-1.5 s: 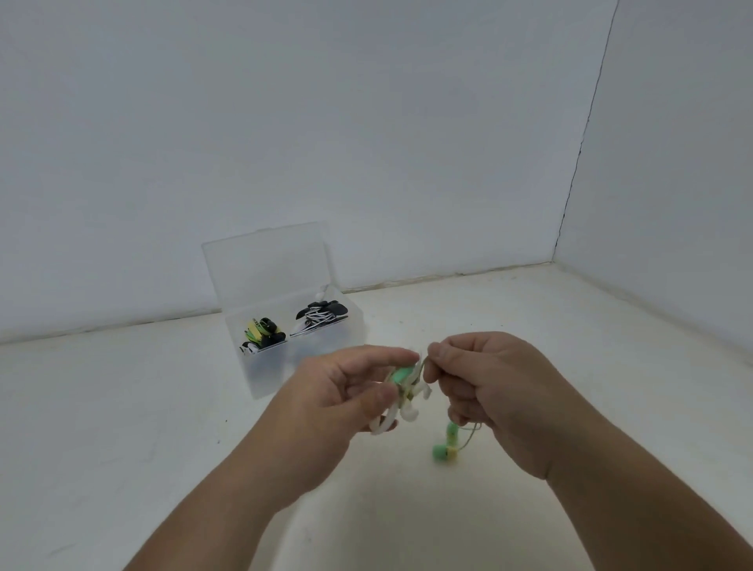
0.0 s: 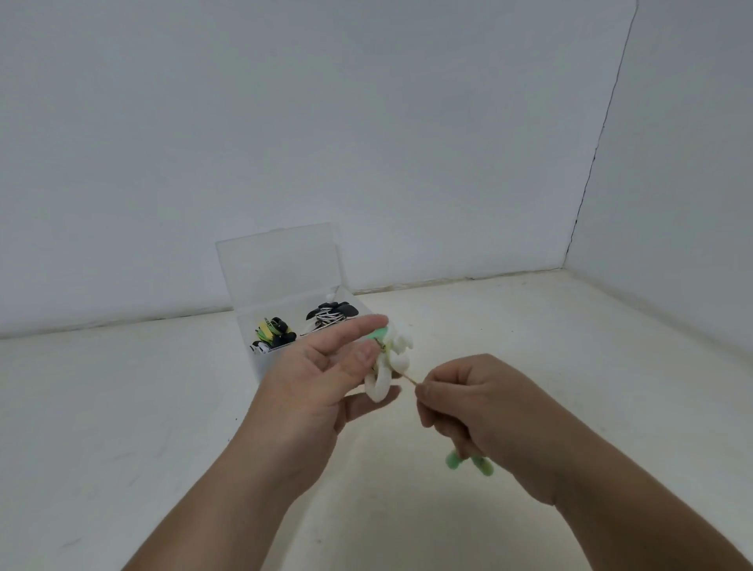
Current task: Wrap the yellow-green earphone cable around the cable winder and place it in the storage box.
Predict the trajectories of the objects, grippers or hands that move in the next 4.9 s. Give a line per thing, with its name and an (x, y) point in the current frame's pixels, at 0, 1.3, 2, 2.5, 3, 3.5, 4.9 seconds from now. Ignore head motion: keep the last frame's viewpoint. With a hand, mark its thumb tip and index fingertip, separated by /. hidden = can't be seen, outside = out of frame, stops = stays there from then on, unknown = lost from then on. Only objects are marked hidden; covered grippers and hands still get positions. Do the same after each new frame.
yellow-green earphones: (394, 365) (417, 388) (405, 367) (411, 360) (419, 364) (406, 373) (402, 371)
white cable winder: (387, 363) (409, 398) (396, 380) (406, 372) (407, 379) (400, 382) (396, 365)
left hand: (375, 350)/(390, 327) (414, 392)/(425, 355) (405, 381)/(400, 351) (411, 387)/(422, 347) (412, 386)/(418, 344) (432, 409)/(406, 361) (413, 391)/(404, 330)
right hand: (417, 391)/(426, 433) (434, 379)/(437, 402) (411, 373)/(404, 358) (439, 345)/(438, 329) (471, 333)/(450, 321) (428, 368)/(418, 359) (441, 348)/(437, 356)

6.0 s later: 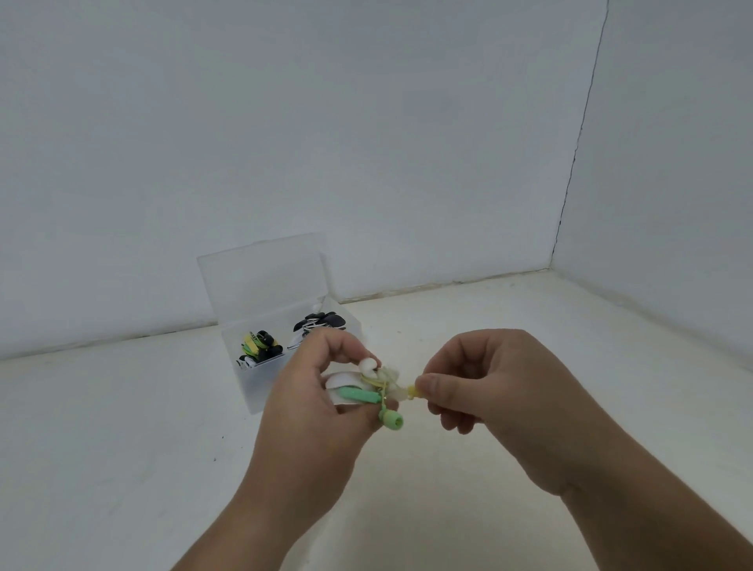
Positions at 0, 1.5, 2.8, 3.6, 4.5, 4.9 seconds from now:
yellow-green earphones: (380, 393) (387, 398) (393, 408) (395, 418) (421, 391) (416, 388)
white cable winder: (367, 384) (374, 384) (378, 399) (390, 404) (414, 385) (412, 387)
left hand: (397, 408)/(377, 365) (406, 410)/(397, 368) (408, 421)/(389, 387) (421, 449)/(391, 396) (430, 391)/(403, 374) (411, 397)/(402, 405)
right hand: (416, 387)/(426, 393) (422, 388)/(433, 399) (417, 334)/(413, 379) (425, 338)/(404, 385) (454, 318)/(439, 365) (449, 318)/(436, 365)

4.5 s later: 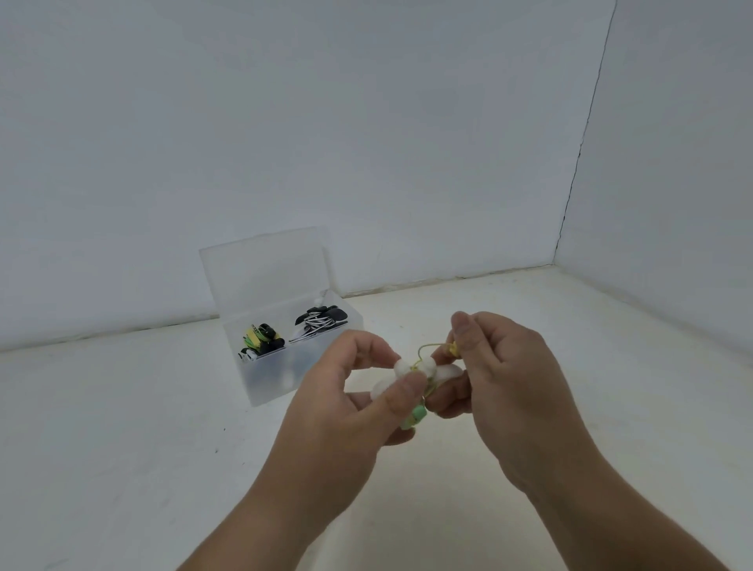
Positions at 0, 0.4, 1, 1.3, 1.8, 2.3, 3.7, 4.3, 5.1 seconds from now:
yellow-green earphones: (424, 384) (418, 381) (416, 393) (407, 403) (391, 373) (393, 378) (377, 402) (373, 380) (378, 372)
white cable winder: (416, 378) (415, 380) (417, 383) (404, 384) (375, 379) (369, 372) (368, 373) (362, 374) (372, 374)
left hand: (433, 384)/(406, 367) (414, 390)/(404, 398) (388, 405)/(407, 367) (406, 376)/(400, 380) (379, 365)/(385, 368) (379, 363)/(388, 364) (387, 360)/(383, 356) (376, 363)/(365, 361) (380, 369)/(378, 359)
right hand: (457, 311)/(442, 358) (452, 312)/(439, 358) (451, 315)/(440, 360) (420, 329)/(420, 371) (403, 340)/(405, 370) (407, 357)/(393, 374) (382, 385)/(368, 349) (383, 394)/(358, 373) (410, 368)/(420, 373)

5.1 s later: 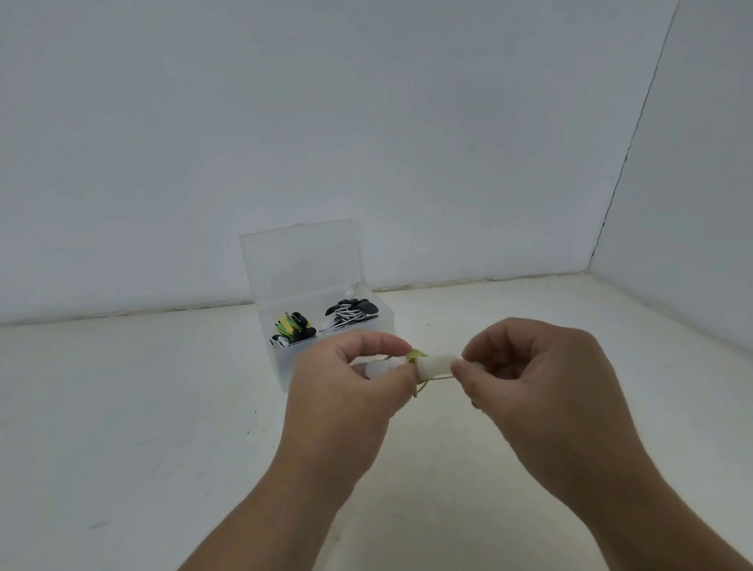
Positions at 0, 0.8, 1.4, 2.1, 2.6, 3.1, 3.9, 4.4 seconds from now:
yellow-green earphones: (418, 367) (430, 370) (416, 397) (424, 335) (424, 354) (421, 363) (443, 379) (427, 381)
white cable winder: (411, 369) (410, 373) (406, 364) (413, 336) (414, 343) (402, 357) (413, 377) (418, 372)
left hand: (418, 364)/(418, 354) (448, 367)/(431, 357) (424, 359)/(417, 355) (441, 352)/(420, 323) (431, 365)/(424, 331) (442, 385)/(430, 362) (445, 385)/(446, 383) (452, 405)/(448, 360)
right hand: (450, 365)/(462, 371) (435, 374)/(439, 378) (436, 369)/(435, 388) (442, 360)/(434, 338) (439, 358)/(427, 340) (438, 362)/(420, 349) (450, 355)/(442, 359) (443, 363)/(439, 353)

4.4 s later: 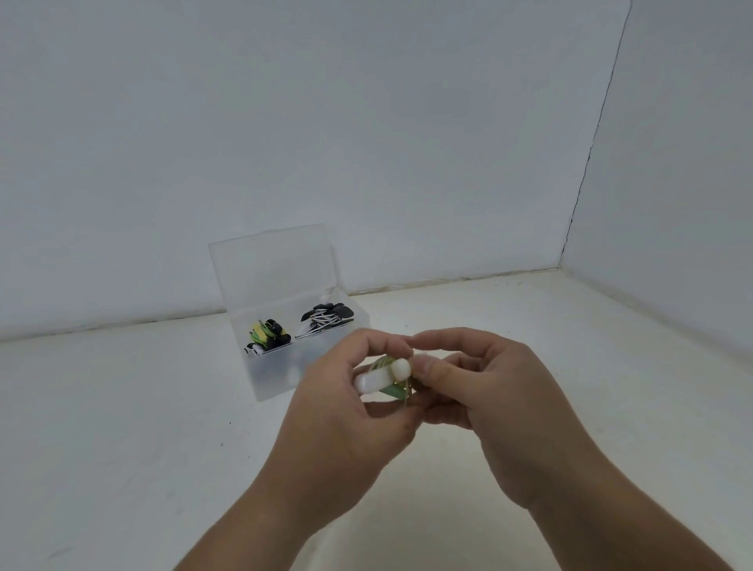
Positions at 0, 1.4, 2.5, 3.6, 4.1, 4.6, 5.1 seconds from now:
yellow-green earphones: (397, 383) (408, 368) (416, 398) (405, 378) (408, 378) (415, 378) (410, 370)
white cable winder: (387, 374) (410, 360) (423, 392) (417, 375) (396, 377) (414, 376) (411, 378)
left hand: (422, 405)/(416, 361) (387, 376)/(395, 369) (405, 399)/(400, 364) (383, 376)/(391, 356) (382, 364)/(410, 351) (390, 366)/(405, 363) (407, 402)/(403, 362)
right hand: (411, 364)/(407, 354) (421, 359)/(418, 359) (413, 390)/(403, 384) (400, 368)/(388, 358) (414, 355)/(395, 365) (415, 350)/(402, 350) (398, 396)/(397, 344)

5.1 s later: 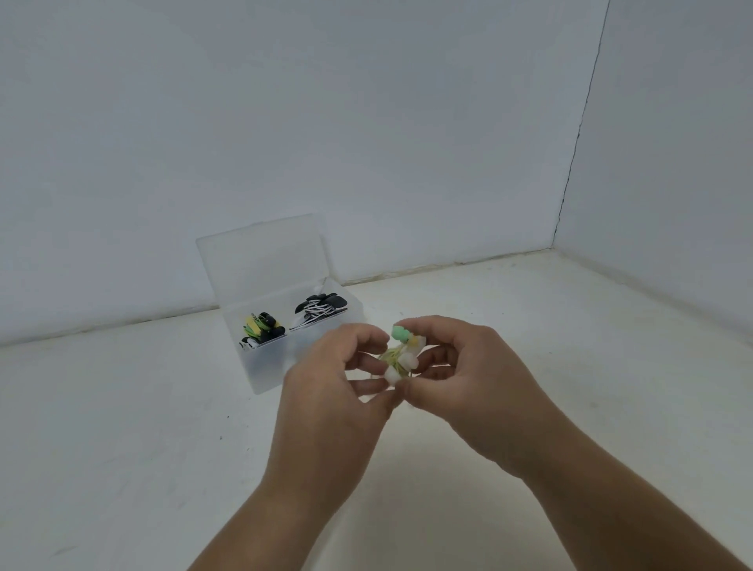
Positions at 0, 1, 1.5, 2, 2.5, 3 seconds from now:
yellow-green earphones: (399, 352) (313, 341) (287, 308) (265, 318) (276, 319) (276, 319)
white cable winder: (400, 360) (314, 335) (291, 300) (265, 307) (273, 321) (273, 321)
clear plastic storage box with hinged lid: (284, 312) (284, 312) (284, 312) (284, 312) (284, 312) (294, 336)
left hand: (402, 387)/(396, 348) (346, 335)/(342, 329) (286, 322)/(273, 312) (199, 343)/(193, 326) (196, 301)/(207, 298) (249, 288)/(255, 298)
right hand: (392, 381)/(390, 329) (389, 346)/(391, 323) (328, 302)/(328, 309) (297, 307)/(311, 311) (354, 309)/(357, 324) (352, 254)/(353, 233)

